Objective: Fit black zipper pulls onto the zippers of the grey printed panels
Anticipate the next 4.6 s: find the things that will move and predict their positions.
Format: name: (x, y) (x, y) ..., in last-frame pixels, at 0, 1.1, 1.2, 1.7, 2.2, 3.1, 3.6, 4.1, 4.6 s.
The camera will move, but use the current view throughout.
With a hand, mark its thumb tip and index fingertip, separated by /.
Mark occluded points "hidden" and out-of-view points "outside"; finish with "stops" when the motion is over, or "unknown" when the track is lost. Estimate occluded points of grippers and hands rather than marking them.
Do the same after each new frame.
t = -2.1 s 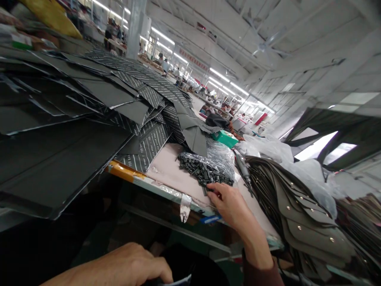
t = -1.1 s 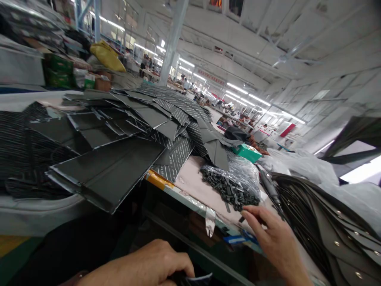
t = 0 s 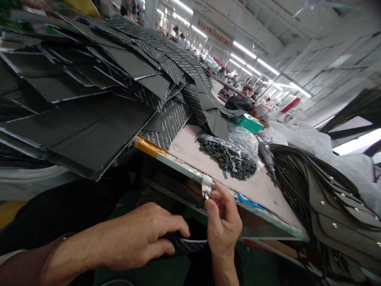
grey printed zipper panel: (188, 243) (198, 231) (197, 232) (195, 233) (196, 230) (194, 215) (196, 213) stops
left hand: (171, 251)/(187, 247) (205, 241)/(203, 232) (204, 235)/(203, 233) (203, 217)/(200, 221) (204, 194)/(193, 215) (205, 202)/(197, 216) (207, 199)/(200, 212) (212, 197)/(207, 208) (209, 200)/(209, 202)
right hand: (214, 201)/(217, 188) (206, 231)/(207, 226) (199, 236)/(202, 230) (203, 231)/(205, 228) (215, 204)/(212, 215) (211, 207)/(213, 223) (212, 205)/(213, 223) (210, 202)/(208, 204) (212, 203)/(215, 210)

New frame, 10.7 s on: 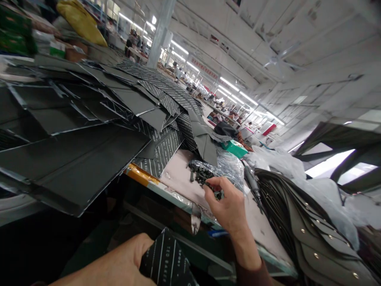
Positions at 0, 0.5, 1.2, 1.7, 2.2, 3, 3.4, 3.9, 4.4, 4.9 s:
grey printed zipper panel: (168, 262) (171, 280) outside outside outside (177, 273) (175, 264) (182, 257) (183, 255) (182, 252)
black zipper pull: (204, 184) (209, 219) (194, 233) (197, 230) stops
left hand: outside outside outside outside (187, 284)/(181, 284) (191, 249)/(182, 271) (196, 238)/(181, 263) (193, 235)/(181, 255) (194, 233)/(183, 249) (195, 231)/(184, 246)
right hand: (209, 187)/(207, 185) (217, 225)/(216, 222) (194, 241)/(193, 236) (202, 237)/(207, 218) outside/(185, 276) outside (205, 267)/(198, 281) (202, 255)/(202, 256) (203, 250)/(200, 251) (203, 247)/(200, 245)

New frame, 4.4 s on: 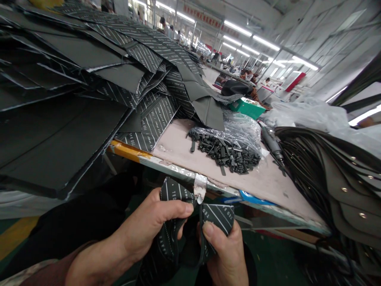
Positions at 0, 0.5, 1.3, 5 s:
grey printed zipper panel: (182, 228) (181, 224) (189, 225) hidden
left hand: (194, 205)/(182, 222) (195, 203)/(184, 218) (200, 198)/(189, 216) outside/(14, 157)
right hand: (205, 222)/(205, 221) (205, 218)/(204, 215) (204, 211)/(203, 203) (11, 277)/outside

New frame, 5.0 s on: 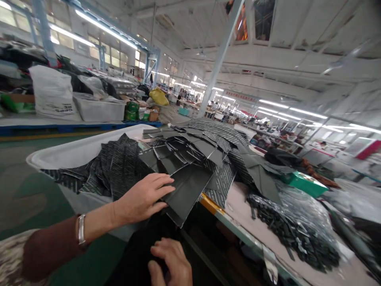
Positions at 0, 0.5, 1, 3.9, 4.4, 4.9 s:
grey printed zipper panel: (253, 173) (253, 173) (257, 162) hidden (246, 277) outside
black zipper pull: (253, 213) (253, 213) (253, 213) (255, 214) (260, 224) (274, 276)
right hand: (156, 269)/(151, 254) (255, 190)/(256, 181) (247, 165)/(250, 170) (256, 217)/(258, 214) (266, 229)/(263, 231) outside/(274, 279)

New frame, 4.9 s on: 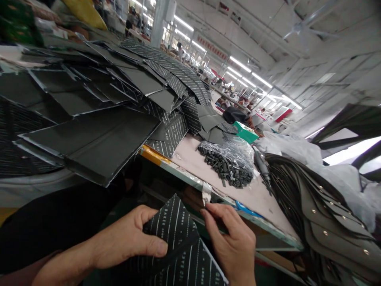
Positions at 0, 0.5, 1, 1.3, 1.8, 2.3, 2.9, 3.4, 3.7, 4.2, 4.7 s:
grey printed zipper panel: (179, 250) (182, 244) (192, 240) (187, 242) (197, 229) (197, 219) (198, 216) (197, 214) (200, 213) (199, 218) (207, 207)
left hand: (171, 255)/(182, 242) (176, 248)/(187, 235) (198, 245)/(195, 234) (201, 225)/(188, 231) (204, 213)/(197, 221) (202, 206)/(196, 225) (206, 207)/(201, 225) (207, 206)/(204, 222) (210, 204)/(206, 220) (200, 219)/(196, 229) (208, 184)/(207, 188)
right hand: (207, 212)/(204, 208) (207, 204)/(208, 193) (201, 238)/(199, 230) (201, 254)/(194, 251) (214, 238)/(212, 236) (212, 214)/(207, 235) (212, 212)/(208, 233) (210, 210)/(206, 230) (211, 206)/(207, 225) (206, 231)/(201, 225) (218, 195)/(215, 190)

